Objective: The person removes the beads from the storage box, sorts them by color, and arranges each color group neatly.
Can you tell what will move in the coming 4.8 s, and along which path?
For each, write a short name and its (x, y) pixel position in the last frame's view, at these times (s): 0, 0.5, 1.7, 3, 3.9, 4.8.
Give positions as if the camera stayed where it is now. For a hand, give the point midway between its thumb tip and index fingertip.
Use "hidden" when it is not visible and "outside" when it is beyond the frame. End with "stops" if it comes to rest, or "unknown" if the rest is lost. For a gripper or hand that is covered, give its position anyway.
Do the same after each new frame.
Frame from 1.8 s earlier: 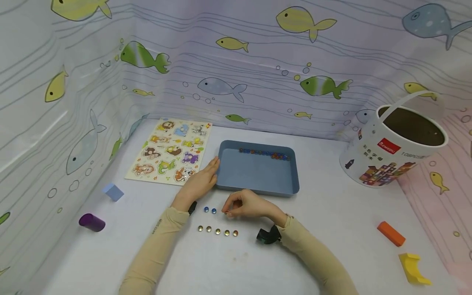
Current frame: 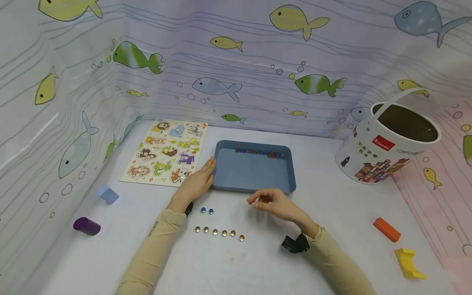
amber glass bead: (237, 150) (237, 150) (238, 151) (251, 176) (249, 231) (251, 237)
right hand: (246, 205) (247, 153) (233, 149) (246, 175) (244, 235) (245, 234)

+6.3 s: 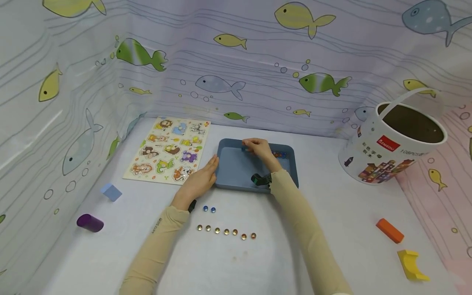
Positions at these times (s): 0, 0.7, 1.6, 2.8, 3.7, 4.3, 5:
blue glass bead: (243, 149) (243, 151) (242, 151) (235, 167) (219, 210) stops
right hand: (240, 142) (238, 150) (237, 151) (230, 166) (215, 212) (213, 214) (243, 147)

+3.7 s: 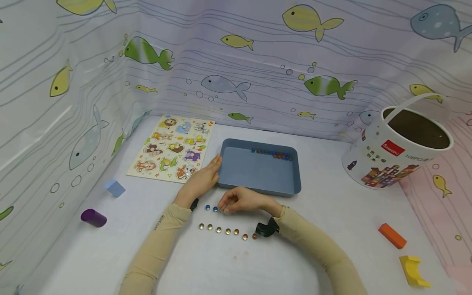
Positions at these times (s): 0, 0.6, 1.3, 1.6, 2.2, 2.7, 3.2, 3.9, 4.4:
blue glass bead: (254, 151) (254, 151) (254, 151) (254, 151) (254, 153) (251, 154) (230, 170) (230, 170) (230, 179)
right hand: (218, 211) (216, 213) (247, 147) (251, 144) (249, 151) (245, 155) (239, 152) (231, 164) (224, 182)

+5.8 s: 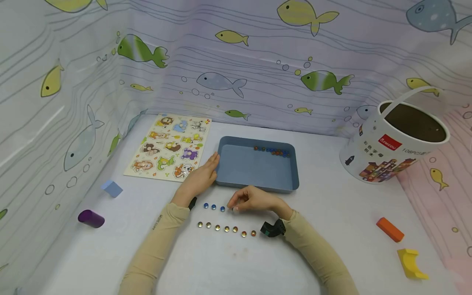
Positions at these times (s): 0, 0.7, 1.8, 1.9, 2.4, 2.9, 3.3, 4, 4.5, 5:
amber glass bead: (255, 148) (255, 148) (255, 148) (255, 148) (255, 148) (253, 148) (233, 148) stops
blue glass bead: (260, 148) (260, 148) (260, 148) (260, 148) (260, 148) (256, 150) (255, 149) (252, 150) (258, 145) (251, 174)
right hand: (227, 210) (225, 214) (258, 146) (260, 142) (256, 143) (253, 149) (251, 148) (248, 150) (252, 145) (248, 175)

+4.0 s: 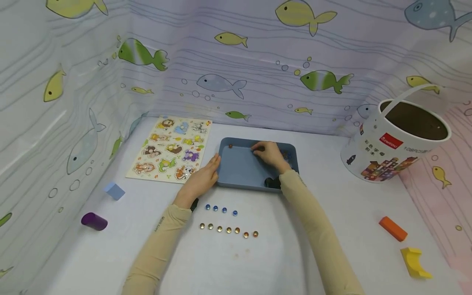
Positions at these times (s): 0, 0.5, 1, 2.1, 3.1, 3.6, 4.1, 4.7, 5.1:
blue glass bead: (253, 151) (258, 146) (252, 175) (245, 215) stops
right hand: (249, 150) (253, 146) (249, 176) (238, 216) (242, 150) (228, 144) (220, 149) (220, 148) (233, 142)

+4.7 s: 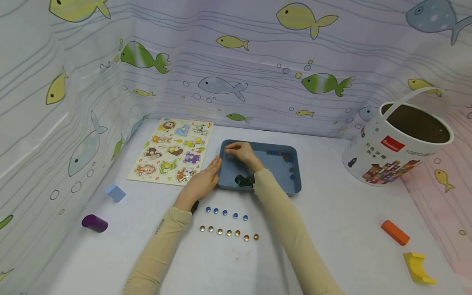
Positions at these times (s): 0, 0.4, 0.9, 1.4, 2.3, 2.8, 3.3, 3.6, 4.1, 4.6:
amber glass bead: (227, 153) (239, 146) (253, 155) (260, 193) (267, 238) stops
right hand: (221, 150) (234, 144) (249, 153) (255, 193) (262, 238) (277, 175) (272, 143) (267, 148) (264, 154) (268, 145)

